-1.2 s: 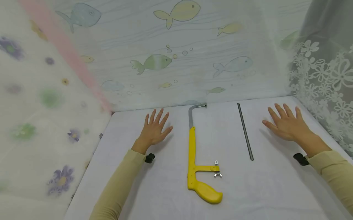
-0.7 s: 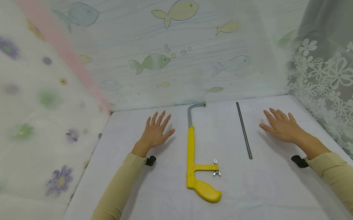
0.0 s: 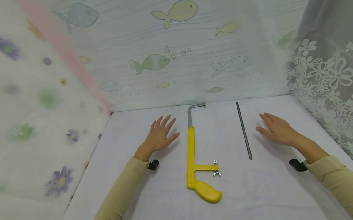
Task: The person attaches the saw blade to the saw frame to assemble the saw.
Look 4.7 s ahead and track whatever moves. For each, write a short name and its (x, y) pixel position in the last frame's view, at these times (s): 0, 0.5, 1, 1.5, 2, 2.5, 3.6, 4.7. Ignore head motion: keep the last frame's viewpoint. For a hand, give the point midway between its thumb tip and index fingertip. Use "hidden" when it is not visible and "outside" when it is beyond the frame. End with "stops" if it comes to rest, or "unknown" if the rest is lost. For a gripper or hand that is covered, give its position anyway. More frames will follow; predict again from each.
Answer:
left hand: (175, 126) (179, 129) (182, 132) (185, 136) (188, 140) (193, 146) (203, 160) (207, 168)
right hand: (257, 121) (254, 124) (251, 127) (248, 129) (245, 131) (244, 132) (245, 137) (245, 136)

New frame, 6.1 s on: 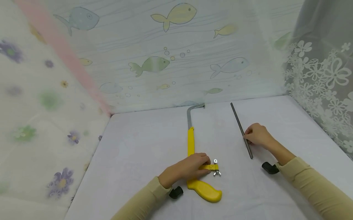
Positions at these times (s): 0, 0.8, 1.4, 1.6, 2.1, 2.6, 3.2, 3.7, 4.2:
thin dark metal saw blade: (242, 131) (243, 130) (239, 130) (236, 130) (232, 132) (228, 132) (224, 132) (220, 131) (218, 131)
right hand: (243, 137) (243, 136) (239, 137) (237, 137) (233, 137) (229, 138) (224, 137) (221, 136) (219, 136)

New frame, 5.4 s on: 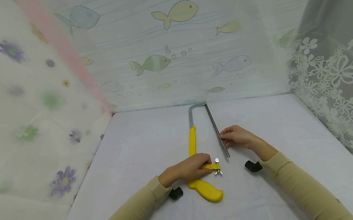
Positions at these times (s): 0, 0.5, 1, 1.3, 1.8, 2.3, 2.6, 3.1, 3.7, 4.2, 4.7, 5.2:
right hand: (218, 137) (215, 139) (213, 140) (213, 140) (212, 140) (212, 141) (212, 141) (215, 143) (219, 156) (222, 165) (221, 174) (220, 178)

